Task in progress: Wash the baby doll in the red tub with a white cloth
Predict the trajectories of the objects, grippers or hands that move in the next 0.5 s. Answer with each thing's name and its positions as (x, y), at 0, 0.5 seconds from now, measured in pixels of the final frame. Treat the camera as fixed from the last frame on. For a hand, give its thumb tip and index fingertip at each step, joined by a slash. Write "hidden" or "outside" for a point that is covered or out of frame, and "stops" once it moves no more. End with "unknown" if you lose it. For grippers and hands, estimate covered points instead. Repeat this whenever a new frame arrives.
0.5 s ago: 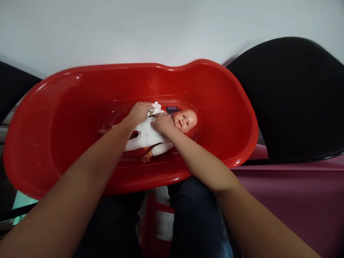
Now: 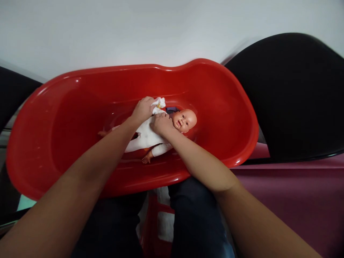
left hand: (154, 105)/(156, 102) (153, 113)/(158, 108)

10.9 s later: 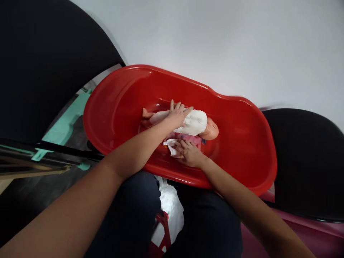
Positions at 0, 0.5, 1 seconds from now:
white cloth with yellow print: (173, 148) (193, 135) (212, 122)

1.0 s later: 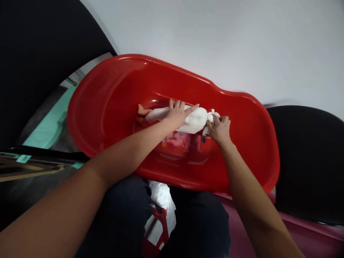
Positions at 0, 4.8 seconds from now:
white cloth with yellow print: (212, 120) (204, 145)
right hand: (207, 122)/(210, 115) (200, 138)/(204, 137)

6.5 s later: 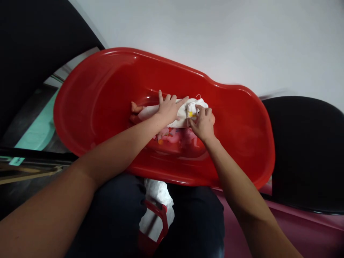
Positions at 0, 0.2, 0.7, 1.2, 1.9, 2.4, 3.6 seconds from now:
white cloth with yellow print: (196, 109) (196, 110) (197, 109) (197, 109) (181, 136) (183, 134) (179, 135)
right hand: (191, 118)/(196, 106) (194, 117)/(196, 110) (193, 118)/(193, 115) (191, 118)/(192, 115) (183, 138)/(180, 133) (185, 128)/(185, 121) (180, 136)/(177, 130)

